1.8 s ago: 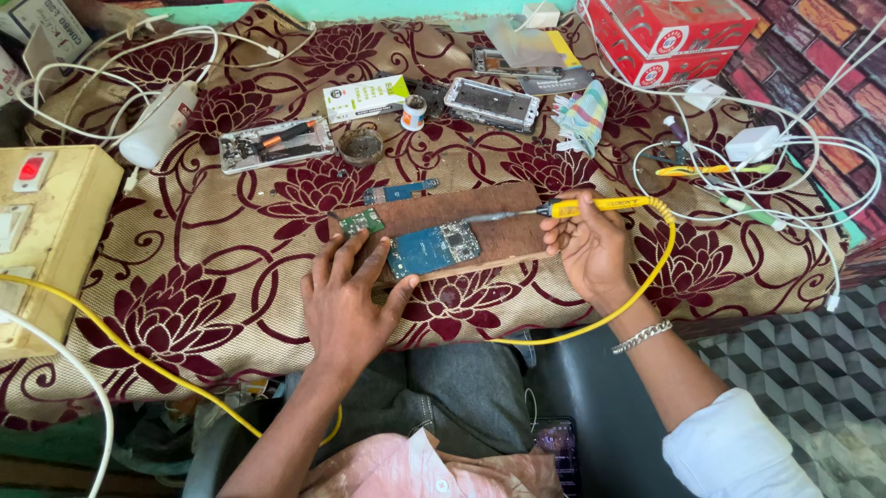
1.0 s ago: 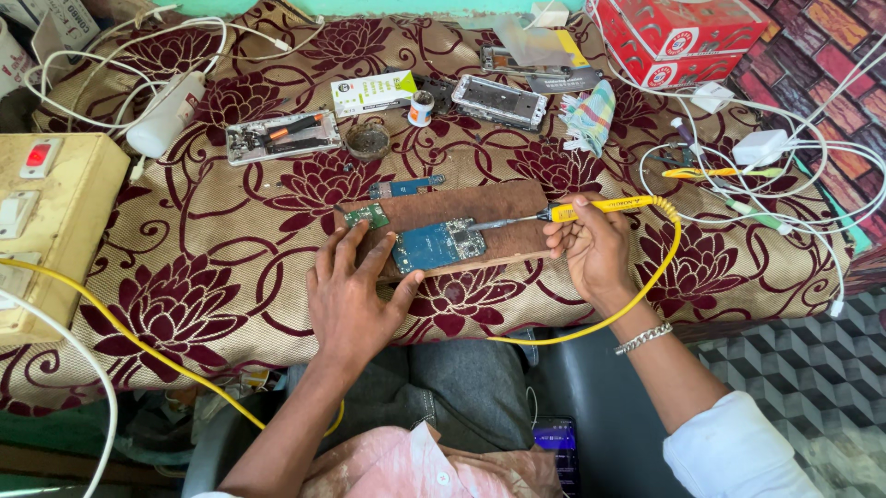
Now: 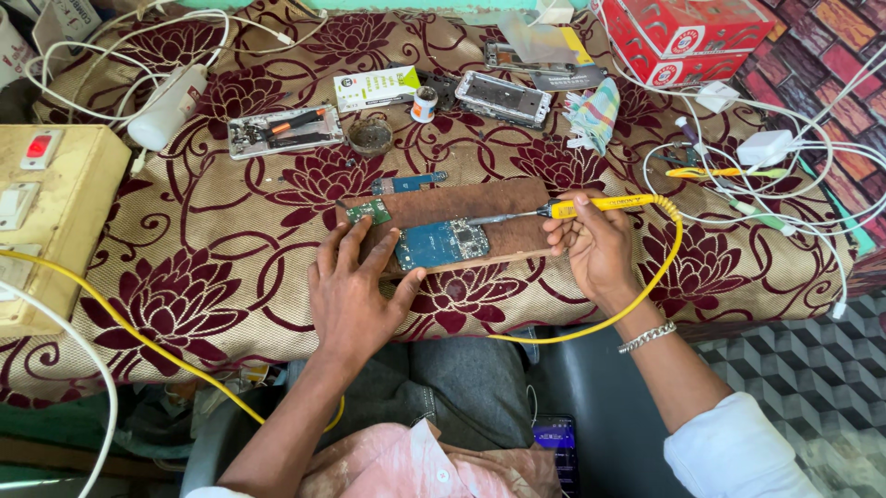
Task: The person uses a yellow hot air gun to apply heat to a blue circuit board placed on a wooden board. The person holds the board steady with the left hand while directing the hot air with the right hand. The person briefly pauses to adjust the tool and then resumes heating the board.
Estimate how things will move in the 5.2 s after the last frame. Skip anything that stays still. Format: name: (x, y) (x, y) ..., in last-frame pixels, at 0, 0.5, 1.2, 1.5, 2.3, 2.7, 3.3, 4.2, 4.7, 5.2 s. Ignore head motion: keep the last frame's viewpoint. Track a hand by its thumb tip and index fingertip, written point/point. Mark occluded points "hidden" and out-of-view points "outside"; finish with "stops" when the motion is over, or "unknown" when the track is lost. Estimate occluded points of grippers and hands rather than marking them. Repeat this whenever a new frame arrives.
right hand: (584, 197)/(564, 199) (583, 195)/(564, 199) (574, 195)/(560, 200) (571, 196)/(558, 201) (571, 196)/(559, 203) (569, 198)/(559, 204) (563, 201)/(554, 205) (568, 198)/(558, 203) (583, 194)/(573, 204) (582, 194)/(571, 205)

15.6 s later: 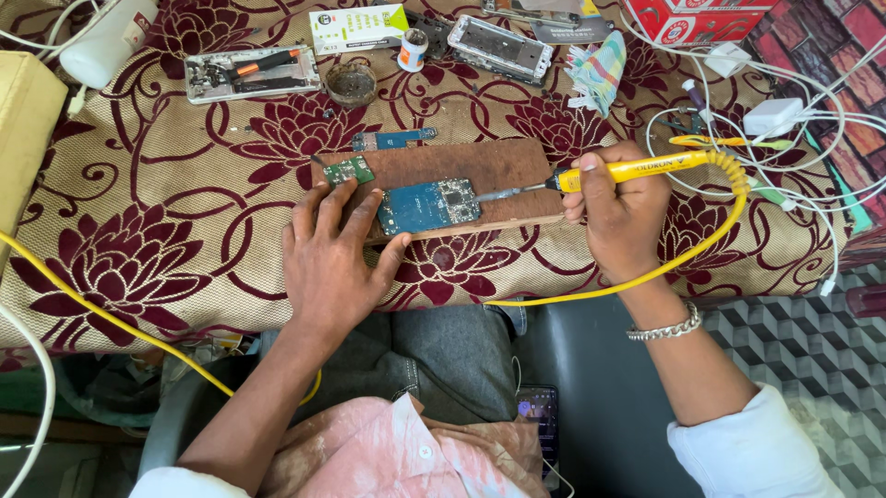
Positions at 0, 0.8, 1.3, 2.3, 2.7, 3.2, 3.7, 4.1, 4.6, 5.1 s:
right hand: (587, 157)/(584, 173) (588, 156)/(580, 171) (582, 158)/(576, 173) (578, 160)/(573, 175) (580, 159)/(571, 170) (573, 162)/(564, 171) stops

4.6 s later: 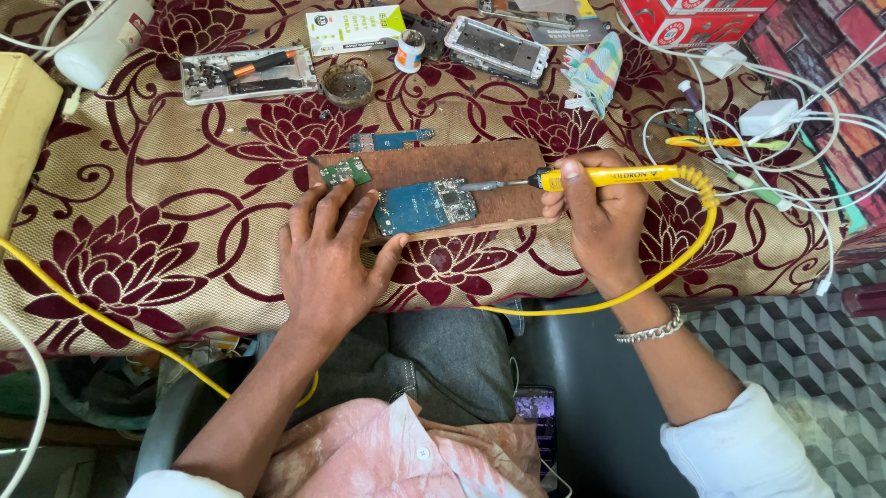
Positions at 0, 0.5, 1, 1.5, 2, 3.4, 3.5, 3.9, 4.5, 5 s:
yellow soldering iron: (554, 180) (554, 179) (554, 180) (558, 181) (556, 181) (571, 174) (568, 175) stops
right hand: (569, 164)/(559, 172) (569, 165)/(558, 172) (569, 165)/(560, 173) (577, 163)/(568, 174) (574, 165)/(566, 174) (596, 155)/(578, 167) (592, 155)/(575, 167) (589, 156)/(574, 168) stops

